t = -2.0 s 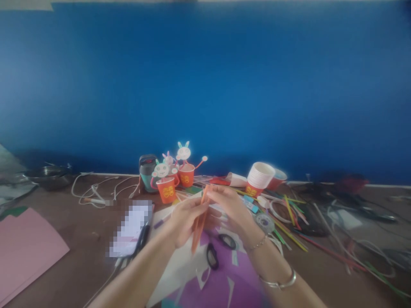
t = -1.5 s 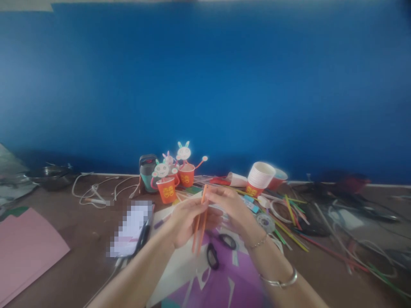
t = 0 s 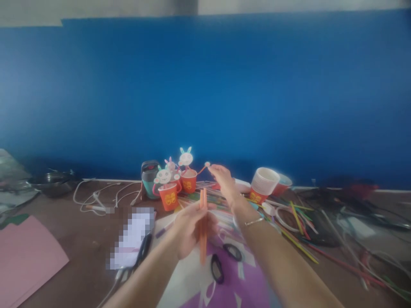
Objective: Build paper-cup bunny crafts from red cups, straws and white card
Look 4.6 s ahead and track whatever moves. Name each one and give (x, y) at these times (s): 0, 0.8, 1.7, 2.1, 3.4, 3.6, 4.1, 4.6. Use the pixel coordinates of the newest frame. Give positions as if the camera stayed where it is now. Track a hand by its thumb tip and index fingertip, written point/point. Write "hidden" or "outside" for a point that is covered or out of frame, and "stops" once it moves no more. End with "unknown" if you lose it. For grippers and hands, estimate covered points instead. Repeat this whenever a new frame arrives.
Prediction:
bunch of orange straws: (204, 225) (177, 179) (179, 177) (176, 176) (219, 235) (220, 237) (220, 235) (221, 232)
left hand: (208, 207)/(214, 207) (190, 160)/(188, 159) (187, 159)/(188, 158) (185, 158)/(184, 157) (228, 214)/(230, 221) (228, 214)/(230, 219) (229, 214)/(234, 223) (230, 215)/(236, 217)
right hand: (208, 166)/(209, 168) (194, 161)/(196, 164) (192, 161)/(191, 160) (197, 165)/(195, 159) (224, 195)/(219, 205) (223, 196)/(219, 207) (222, 197)/(222, 210) (227, 190)/(217, 191)

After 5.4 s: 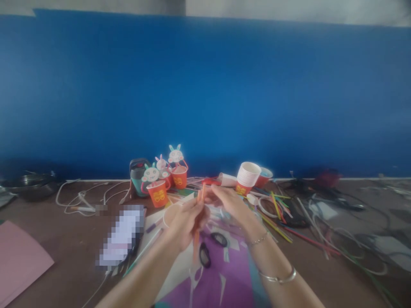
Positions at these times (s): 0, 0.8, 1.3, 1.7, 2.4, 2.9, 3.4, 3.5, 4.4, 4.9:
bunch of orange straws: (198, 222) (186, 212) (187, 217) (186, 216) (183, 221) (180, 221) (181, 219) (182, 219) (198, 223) (182, 209)
black-handled scissors: (210, 244) (217, 231) (227, 228) (240, 209) (222, 205) (222, 213) (213, 239) (213, 239) (213, 250) (213, 250)
open red paper cup: (173, 218) (173, 218) (173, 218) (173, 218) (173, 218) (173, 218) (173, 218) (173, 218) (180, 225) (182, 227)
left hand: (207, 199)/(209, 204) (196, 195)/(199, 197) (198, 199)/(201, 200) (198, 198)/(201, 199) (202, 201)/(202, 210) (199, 204)/(202, 211) (199, 201)/(203, 202) (199, 201)/(203, 202) (209, 202)/(210, 207) (188, 188)/(193, 189)
right hand: (212, 186)/(204, 195) (228, 242)/(214, 232) (230, 239)/(228, 240) (233, 215)/(229, 213) (213, 213)/(211, 210) (213, 211)/(215, 212) (219, 251)/(216, 241) (218, 254)/(214, 241) (208, 192)/(199, 192) (181, 247)/(180, 207)

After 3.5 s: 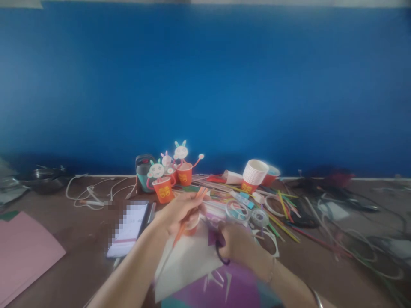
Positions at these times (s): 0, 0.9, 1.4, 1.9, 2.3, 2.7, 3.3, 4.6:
bunch of orange straws: (188, 216) (204, 220) (189, 206) (185, 210) (197, 222) (208, 231) (210, 234) (205, 231)
black-handled scissors: (218, 236) (219, 247) stops
open red paper cup: (190, 224) (189, 224) (188, 224) (179, 225) (173, 215) stops
left hand: (206, 198)/(210, 199) (216, 199)/(216, 204) (195, 185)/(200, 186) (194, 190)/(197, 192) (213, 201)/(215, 210) (218, 208)/(217, 211) (218, 210)/(221, 209) (219, 211)/(218, 218)
right hand: (224, 251)/(219, 238) (215, 190)/(205, 189) (187, 243)/(186, 203) (184, 218)/(184, 204) (205, 194)/(201, 203) (207, 198)/(204, 206) (210, 201)/(206, 205) (221, 194)/(223, 207)

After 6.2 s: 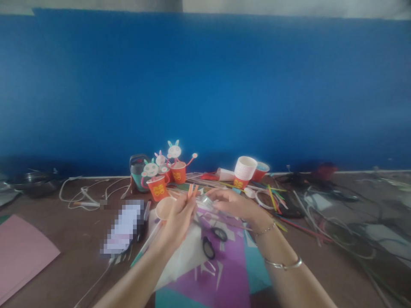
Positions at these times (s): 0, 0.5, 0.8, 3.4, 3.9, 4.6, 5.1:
bunch of orange straws: (189, 210) (188, 208) (187, 205) (186, 204) (190, 206) (183, 214) (182, 219)
roll of clear tape: (206, 200) (203, 198) (201, 197) (204, 202) (206, 202) (203, 200) (196, 197)
left hand: (199, 196)/(196, 203) (200, 202)/(198, 205) (198, 201)/(196, 202) (197, 199)/(186, 215) (197, 205)/(189, 216) (197, 196)/(189, 206) (192, 195)/(183, 208)
right hand: (212, 205)/(205, 203) (205, 197)/(207, 207) (202, 199)/(204, 205) (207, 200)/(209, 210) (206, 203)/(215, 212) (208, 185)/(210, 192) (196, 203)/(197, 190)

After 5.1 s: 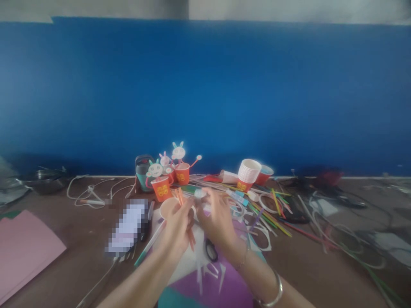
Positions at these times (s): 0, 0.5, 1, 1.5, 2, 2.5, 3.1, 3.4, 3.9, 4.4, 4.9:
bunch of orange straws: (186, 219) (188, 216) (195, 210) (200, 213) (198, 220) (199, 224) (195, 216) (195, 211) stops
roll of clear tape: (200, 198) (206, 196) (210, 192) (211, 192) (212, 193) (213, 195) (213, 200) (213, 200) (212, 202) (212, 206) (211, 210)
left hand: (196, 196)/(187, 208) (193, 193)/(196, 195) (207, 199)/(207, 206) (207, 200)/(209, 204) (211, 202)/(213, 210) (213, 203)/(215, 212) (205, 196)/(208, 203) (204, 195)/(205, 207) (205, 199)/(207, 206) (207, 201)/(208, 211) (206, 202)/(206, 213)
right hand: (200, 204)/(201, 191) (212, 193)/(207, 191) (207, 196)/(208, 187) (210, 196)/(210, 188) (210, 197)/(211, 188) (210, 198)/(209, 188) (211, 194)/(211, 198) (208, 197)/(209, 204) (203, 196)/(205, 205) (205, 198)/(208, 206) (206, 198)/(204, 201)

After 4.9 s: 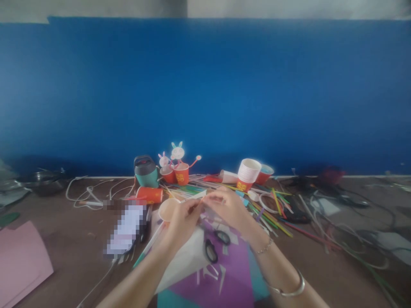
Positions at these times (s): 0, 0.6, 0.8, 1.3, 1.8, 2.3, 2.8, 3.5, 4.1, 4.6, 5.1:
bunch of orange straws: (193, 210) (196, 212) (196, 211) (191, 211) (192, 211) (187, 205) (189, 201) stops
roll of clear tape: (211, 210) (211, 220) (211, 221) (210, 221) (210, 221) (203, 217) (200, 217) (203, 216) (203, 218) hidden hidden
left hand: (205, 203)/(206, 214) (207, 210)/(204, 224) (206, 212)/(204, 226) (198, 214)/(204, 210) (201, 212)/(207, 204) (191, 204)/(199, 196) (190, 201)/(194, 195) (199, 202)/(203, 200) (197, 201)/(202, 198) (200, 200)/(202, 202) (195, 196)/(198, 204)
right hand: (205, 198)/(203, 201) (205, 207)/(205, 207) (205, 208)/(204, 208) (205, 205)/(207, 208) (205, 202)/(208, 207) (201, 203)/(212, 212) (197, 201)/(199, 198) (203, 199)/(198, 199) (205, 204)/(199, 198) (205, 204)/(201, 201) (201, 203)/(200, 199)

